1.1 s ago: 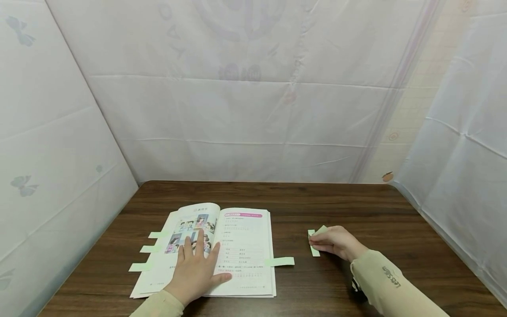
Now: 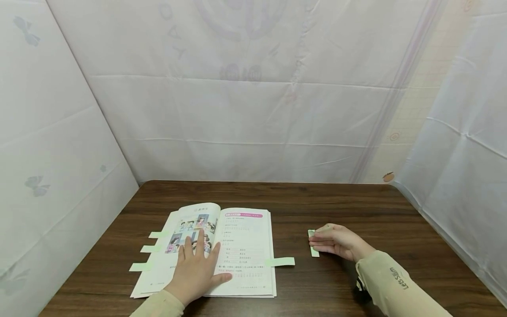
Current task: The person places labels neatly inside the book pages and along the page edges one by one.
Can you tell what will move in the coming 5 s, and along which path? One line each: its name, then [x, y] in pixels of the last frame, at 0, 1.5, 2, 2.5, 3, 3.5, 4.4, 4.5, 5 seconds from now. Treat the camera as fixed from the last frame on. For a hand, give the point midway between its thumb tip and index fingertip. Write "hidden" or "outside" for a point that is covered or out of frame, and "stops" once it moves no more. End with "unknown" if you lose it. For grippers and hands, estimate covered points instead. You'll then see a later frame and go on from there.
light green sticky label: [318, 231] [313, 230] [305, 229] [301, 232] [299, 234] [295, 236] [290, 239] [290, 239] [283, 239]
right hand: [309, 234] [300, 235] [294, 230] [293, 226] [290, 229] [284, 236] [277, 234] [276, 235] [269, 236]

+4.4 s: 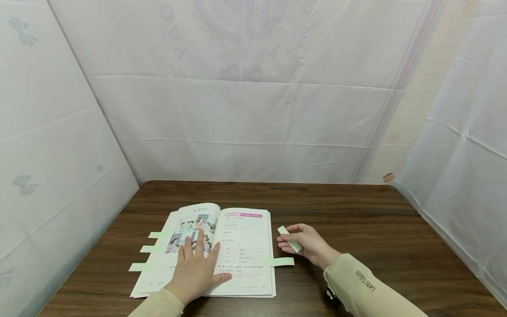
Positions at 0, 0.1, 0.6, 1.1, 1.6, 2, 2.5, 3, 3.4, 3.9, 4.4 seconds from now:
light green sticky label: [290, 240] [289, 239] [283, 239] [276, 239] [272, 240] [270, 241] stops
right hand: [277, 235] [276, 235] [269, 236] [267, 238] [264, 240] [263, 243] stops

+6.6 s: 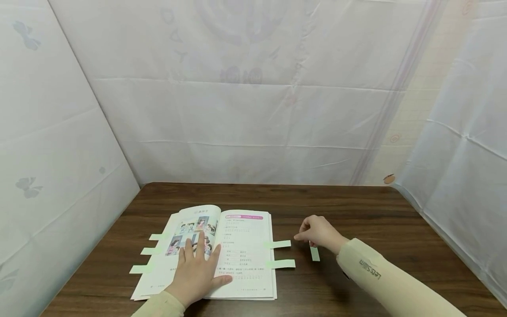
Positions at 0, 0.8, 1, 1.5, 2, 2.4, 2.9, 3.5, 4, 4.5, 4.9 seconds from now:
right hand: [293, 239] [303, 249] [304, 251] [304, 255] [306, 255] [305, 254] [306, 256] [305, 260] [307, 261] [310, 258] [311, 252]

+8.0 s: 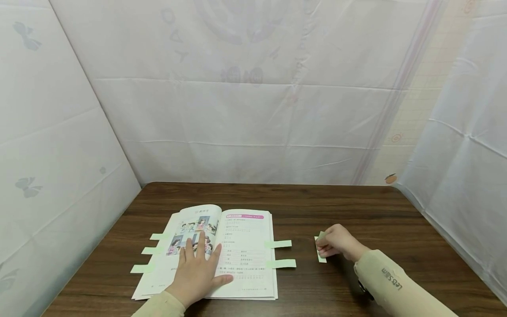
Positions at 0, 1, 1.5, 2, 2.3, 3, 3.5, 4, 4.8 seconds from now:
light green sticky label: [322, 237] [324, 235] [325, 236] [325, 236] [325, 236] [326, 235] [323, 233] [319, 234] [308, 231]
right hand: [312, 248] [311, 244] [313, 246] [313, 245] [313, 244] [314, 244] [309, 240] [305, 239] [296, 238]

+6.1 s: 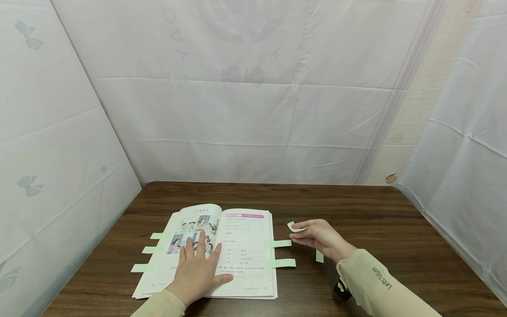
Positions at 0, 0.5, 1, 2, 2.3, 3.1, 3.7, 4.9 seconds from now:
light green sticky label: [295, 227] [295, 231] [294, 231] [289, 226] [284, 225] [276, 227] [271, 229] hidden
right hand: [288, 232] [290, 227] [283, 227] [277, 222] [272, 223] [263, 226] [262, 229] unknown

